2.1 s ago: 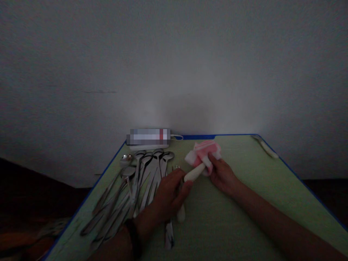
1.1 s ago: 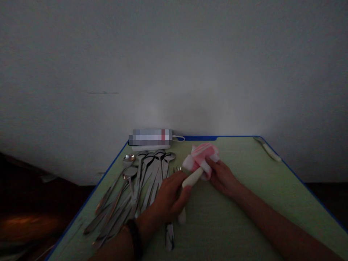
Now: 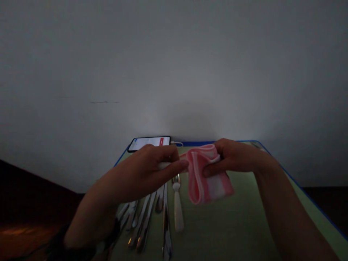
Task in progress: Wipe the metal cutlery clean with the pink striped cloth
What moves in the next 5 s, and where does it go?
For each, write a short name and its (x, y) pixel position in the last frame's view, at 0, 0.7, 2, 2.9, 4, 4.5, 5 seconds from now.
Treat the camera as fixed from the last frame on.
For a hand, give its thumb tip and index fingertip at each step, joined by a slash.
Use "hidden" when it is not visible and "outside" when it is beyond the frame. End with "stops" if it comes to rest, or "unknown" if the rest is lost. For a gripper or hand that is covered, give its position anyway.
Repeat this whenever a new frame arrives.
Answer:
pink and white striped cloth: (207, 173) (208, 172) (205, 123) (207, 146) (202, 129) (209, 158) (216, 136)
white-handled fork: (182, 164) (181, 166) (197, 147) (183, 159) (185, 148) (181, 158) (192, 149)
left hand: (184, 164)/(176, 172) (181, 169)/(178, 170) (205, 150)/(201, 164) (191, 163)/(187, 178) (190, 153)/(181, 170) (183, 162)/(176, 175) (185, 142)/(184, 166)
right hand: (208, 174)/(203, 172) (210, 173)/(209, 174) (208, 122)/(204, 124) (207, 149)/(206, 143) (203, 128)/(197, 135) (208, 163)/(207, 164) (214, 134)/(218, 148)

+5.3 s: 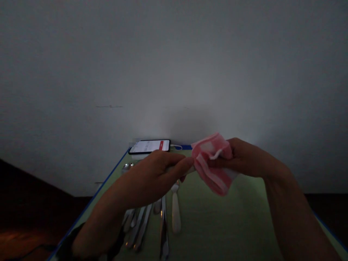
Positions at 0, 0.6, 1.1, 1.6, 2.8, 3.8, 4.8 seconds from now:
pink and white striped cloth: (214, 162) (215, 151) (203, 169) (213, 126) (216, 158) (198, 152) (195, 152)
white-handled fork: (190, 168) (190, 158) (183, 172) (193, 149) (194, 167) (194, 169) (191, 167)
left hand: (192, 164)/(180, 183) (182, 162)/(169, 182) (185, 170)/(175, 189) (189, 155)/(192, 167) (193, 167)/(180, 186) (183, 175)/(180, 180) (190, 179)/(186, 174)
right hand: (209, 165)/(213, 170) (213, 153)/(213, 158) (204, 175)/(206, 175) (214, 126)/(209, 134) (213, 164)/(213, 163) (199, 149)/(196, 150) (198, 150)/(196, 159)

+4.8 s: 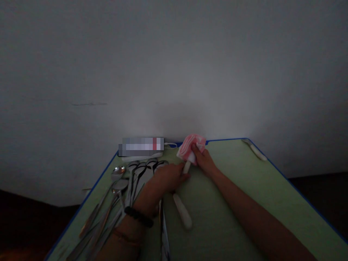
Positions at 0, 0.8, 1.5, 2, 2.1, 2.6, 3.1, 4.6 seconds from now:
pink and white striped cloth: (191, 148) (192, 147) (194, 146) (196, 152) (199, 153) (195, 152) (200, 150) (195, 154)
white-handled fork: (188, 164) (190, 165) (189, 163) (193, 173) (193, 172) (195, 173) (193, 167) (187, 169)
white-handled fork: (179, 205) (181, 199) (181, 197) (187, 203) (188, 204) (179, 204) stops
left hand: (188, 176)/(183, 171) (189, 177)/(186, 173) (188, 177)/(184, 177) (193, 189)/(188, 183) (193, 186)/(187, 183) (196, 201)/(191, 185) (195, 180)/(192, 175) (190, 174)/(189, 172)
right hand: (194, 146)/(192, 155) (195, 145)/(192, 154) (199, 145)/(195, 151) (201, 151)/(196, 156) (202, 152)/(197, 155) (198, 152)/(195, 152) (203, 148)/(196, 148) (195, 154)/(194, 152)

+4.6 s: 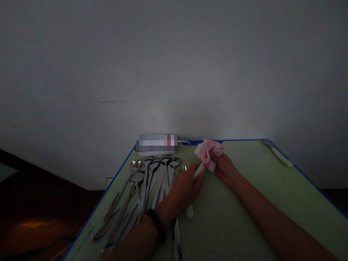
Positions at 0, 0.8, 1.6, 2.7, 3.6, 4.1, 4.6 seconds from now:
pink and white striped cloth: (209, 153) (210, 151) (216, 145) (209, 150) (209, 151) (207, 151) (205, 154)
white-handled fork: (201, 168) (203, 167) (199, 156) (203, 162) stops
left hand: (204, 174)/(202, 171) (205, 173)/(202, 179) (201, 168)/(200, 173) (204, 171)/(204, 162) (204, 172)/(204, 163) (204, 172)/(203, 169) (204, 173)/(203, 172)
right hand: (209, 153)/(208, 151) (212, 149)/(209, 146) (226, 144)/(215, 142) (211, 155)/(212, 154) (212, 153)/(211, 152) (215, 150)/(211, 147) (212, 151)/(199, 155)

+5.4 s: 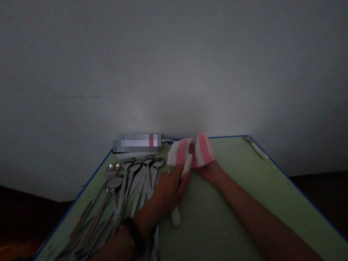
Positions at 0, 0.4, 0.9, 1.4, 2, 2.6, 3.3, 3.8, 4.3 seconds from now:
white-handled fork: (188, 161) (187, 169) stops
left hand: (188, 175)/(187, 173) (189, 177)/(187, 182) (189, 176)/(186, 181) (189, 177)/(186, 181) (189, 177)/(186, 181) (187, 176)/(186, 181) (188, 177)/(187, 180) (189, 176)/(187, 180) (188, 177)/(190, 175)
right hand: (198, 145)/(192, 143) (194, 149)/(191, 148) (196, 149)/(194, 145) (194, 149)/(191, 148) (196, 150)/(193, 146) (192, 151)/(191, 150) (192, 156)/(190, 150) (193, 149)/(189, 147) (194, 156)/(193, 147)

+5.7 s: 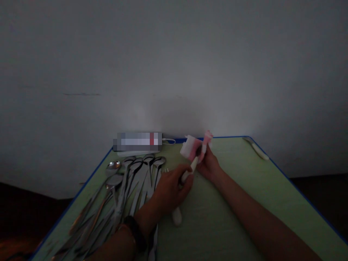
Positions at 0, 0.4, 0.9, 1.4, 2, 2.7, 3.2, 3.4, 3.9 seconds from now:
left hand: (190, 177)/(191, 173) (191, 181)/(198, 171) (187, 171)/(187, 175) (192, 178)/(187, 171) (189, 175)/(188, 170) (189, 174)/(186, 171) (190, 174)/(188, 173) (190, 174)/(187, 171) (189, 175)/(188, 167)
right hand: (205, 141)/(198, 145) (197, 145)/(192, 146) (197, 145)/(194, 146) (203, 143)/(198, 143) (200, 144)/(196, 144) stops

